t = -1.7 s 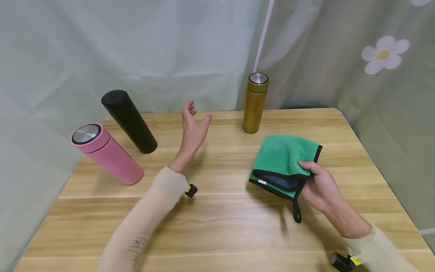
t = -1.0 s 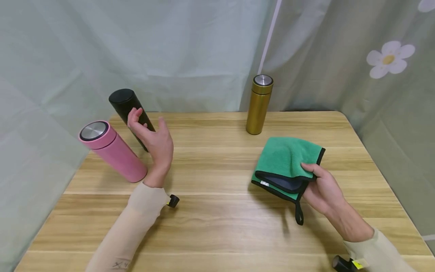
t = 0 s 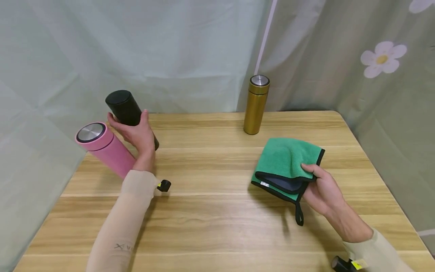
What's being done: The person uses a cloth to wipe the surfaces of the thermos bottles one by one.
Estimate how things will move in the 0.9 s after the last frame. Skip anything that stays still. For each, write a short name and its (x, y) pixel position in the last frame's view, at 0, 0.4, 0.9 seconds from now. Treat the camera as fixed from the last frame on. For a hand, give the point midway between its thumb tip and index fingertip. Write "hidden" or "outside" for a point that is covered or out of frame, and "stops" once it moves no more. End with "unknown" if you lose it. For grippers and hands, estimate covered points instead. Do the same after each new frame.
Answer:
black thermos bottle: (133, 119) (132, 119) (145, 121)
left hand: (118, 110) (121, 110) (134, 109)

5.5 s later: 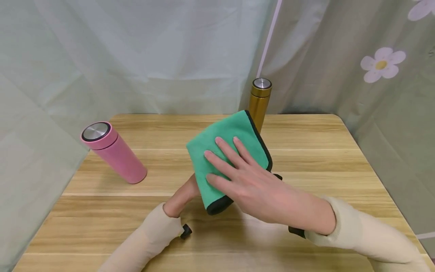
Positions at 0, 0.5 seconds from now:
green cloth with black trim: (228, 159) (220, 138)
right hand: (217, 179) (197, 159)

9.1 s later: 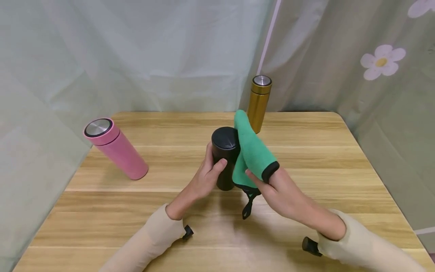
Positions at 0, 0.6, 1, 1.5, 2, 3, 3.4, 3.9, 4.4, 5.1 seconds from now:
black thermos bottle: (226, 156) (226, 156) (224, 151) (219, 148) (213, 145) (214, 148) (218, 150) (215, 145) (218, 134) (220, 142)
green cloth with black trim: (252, 154) (244, 155) (239, 158) (237, 162) (235, 163) (237, 160) (233, 146) (229, 148) (229, 161) (231, 174)
left hand: (217, 147) (220, 147) (218, 139) (211, 131) (202, 126) (203, 125) (207, 124) stops
right hand: (238, 157) (232, 159) (230, 165) (228, 170) (229, 167) (229, 166) (230, 155) (229, 159) (224, 167) (222, 180)

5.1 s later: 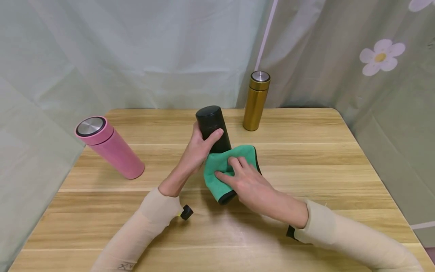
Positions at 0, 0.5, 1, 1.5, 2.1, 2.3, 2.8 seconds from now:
black thermos bottle: (217, 141) (216, 138) (214, 137) (210, 137) (205, 129) (202, 128) (196, 126)
green cloth with black trim: (230, 172) (233, 180) (236, 182) (236, 179) (235, 178) (249, 179) (263, 169)
left hand: (207, 122) (207, 119) (203, 117) (192, 113) (176, 106) (173, 106) (167, 104)
right hand: (220, 179) (221, 187) (221, 190) (229, 187) (238, 179) (244, 175) (257, 162)

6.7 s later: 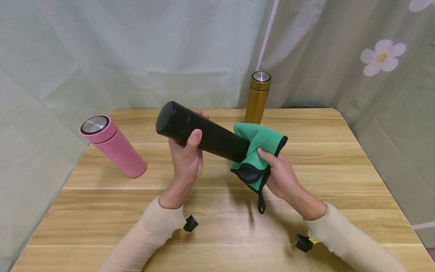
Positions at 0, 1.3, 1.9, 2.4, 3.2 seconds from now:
black thermos bottle: (204, 134) (206, 131) (204, 124) (198, 109) (209, 101)
green cloth with black trim: (258, 153) (239, 176) (248, 184) (258, 187) (261, 187)
left hand: (186, 120) (187, 117) (187, 108) (185, 89) (201, 81)
right hand: (247, 146) (240, 177) (249, 185) (258, 187) (262, 186)

